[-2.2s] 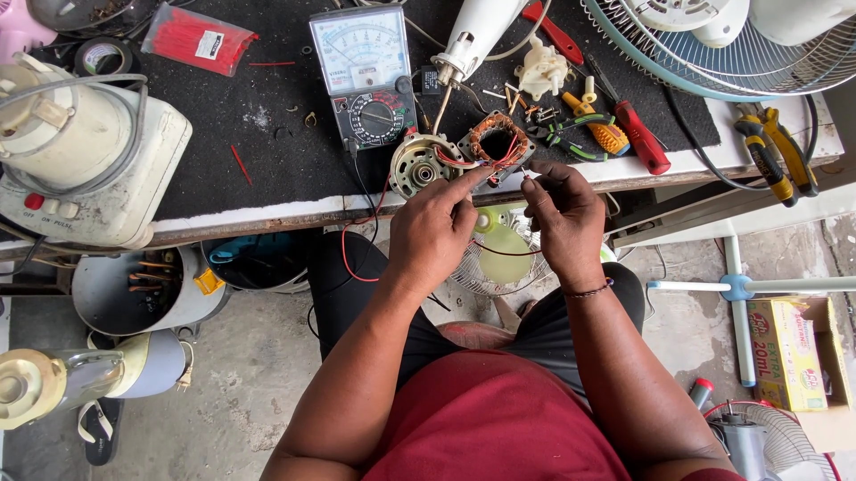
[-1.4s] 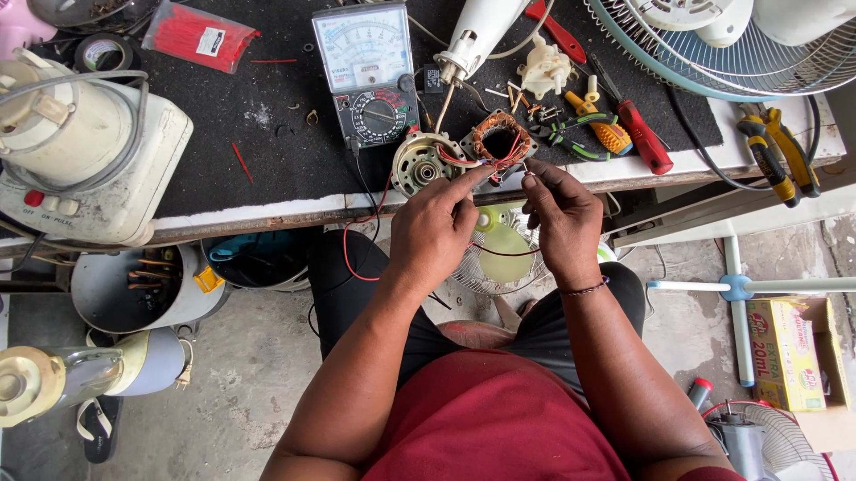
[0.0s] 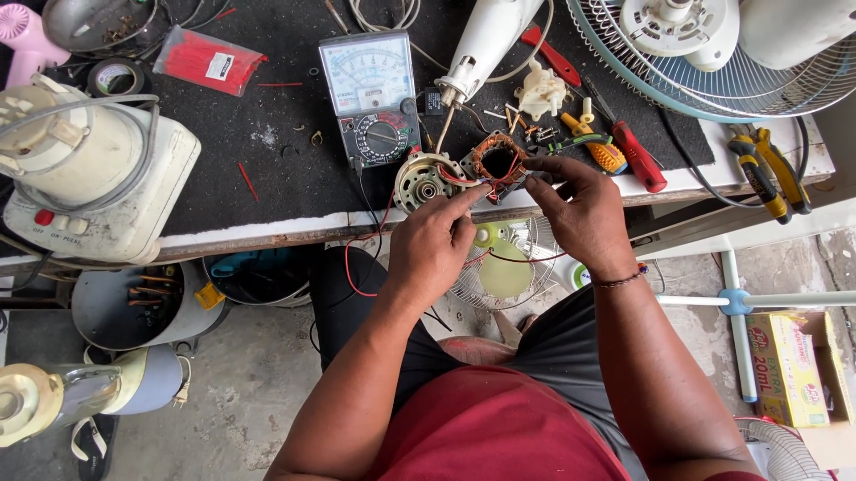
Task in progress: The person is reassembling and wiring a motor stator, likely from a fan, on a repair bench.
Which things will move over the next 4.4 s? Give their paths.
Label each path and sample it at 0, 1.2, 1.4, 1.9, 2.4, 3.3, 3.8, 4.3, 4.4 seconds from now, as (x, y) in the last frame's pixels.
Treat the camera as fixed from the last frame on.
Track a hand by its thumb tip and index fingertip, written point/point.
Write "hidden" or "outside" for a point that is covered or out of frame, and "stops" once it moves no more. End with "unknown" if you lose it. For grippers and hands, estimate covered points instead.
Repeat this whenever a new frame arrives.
red multimeter probe with lead: (539, 180) (536, 157) (531, 155) (529, 157) (529, 156) (540, 168) stops
right hand: (527, 180)/(528, 164) (535, 164)/(533, 145) (529, 165)/(528, 145) (531, 166)/(522, 154) (535, 165)/(524, 152) (535, 179)/(533, 158) (535, 180)/(530, 164) stops

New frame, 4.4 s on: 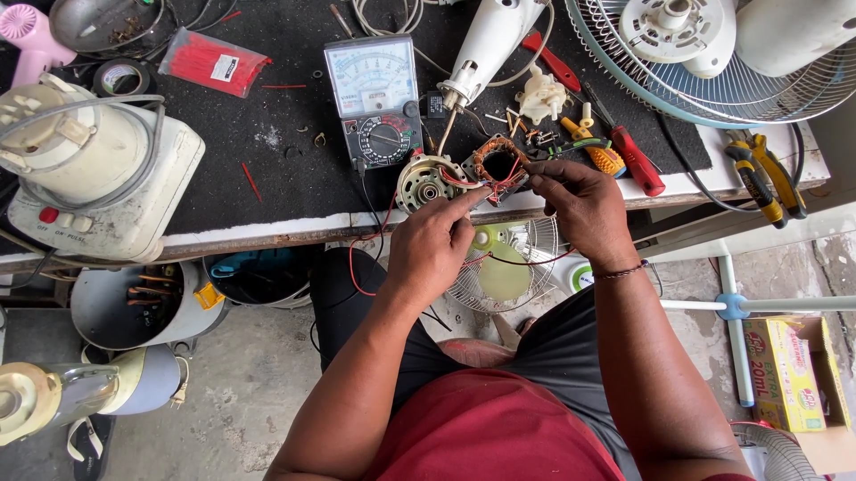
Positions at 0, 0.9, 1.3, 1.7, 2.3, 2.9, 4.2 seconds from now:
red multimeter probe with lead: (534, 175) (535, 182) (533, 182) (532, 182) (535, 183) (531, 206) (531, 206)
right hand: (534, 183)/(529, 170) (533, 193)/(535, 172) (534, 190)/(533, 177) (535, 190)/(533, 176) (536, 190)/(536, 173) (531, 206)/(531, 193) (531, 200)/(532, 186)

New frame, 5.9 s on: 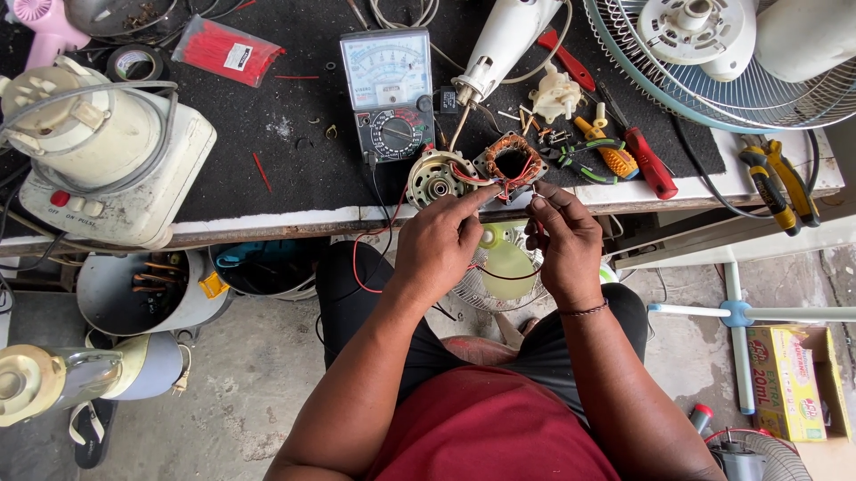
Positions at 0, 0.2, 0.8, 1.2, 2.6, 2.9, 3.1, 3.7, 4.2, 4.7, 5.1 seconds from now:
red multimeter probe with lead: (538, 206) (538, 206) (537, 207) (544, 228) (329, 55) (333, 64) stops
black multimeter probe with lead: (494, 196) (493, 197) (493, 198) (486, 204) hidden (298, 88) stops
left hand: (472, 218)/(498, 191) (472, 217)/(498, 190) (471, 217)/(499, 190) (468, 221)/(488, 176) (316, 63)/(305, 28) (365, 115)/(363, 106) (467, 248)/(469, 241) (532, 214)/(516, 186) (526, 205)/(524, 190) (524, 199)/(523, 190) (522, 195)/(521, 185)
right hand: (537, 201)/(541, 185) (537, 200)/(540, 186) (536, 199)/(539, 185) (548, 206)/(552, 186) (526, 314)/(519, 288) (579, 232)/(580, 215) (588, 173)/(577, 149) (548, 201)/(546, 178) (544, 196)/(541, 186) (543, 188)/(542, 183) (544, 187)/(543, 182)

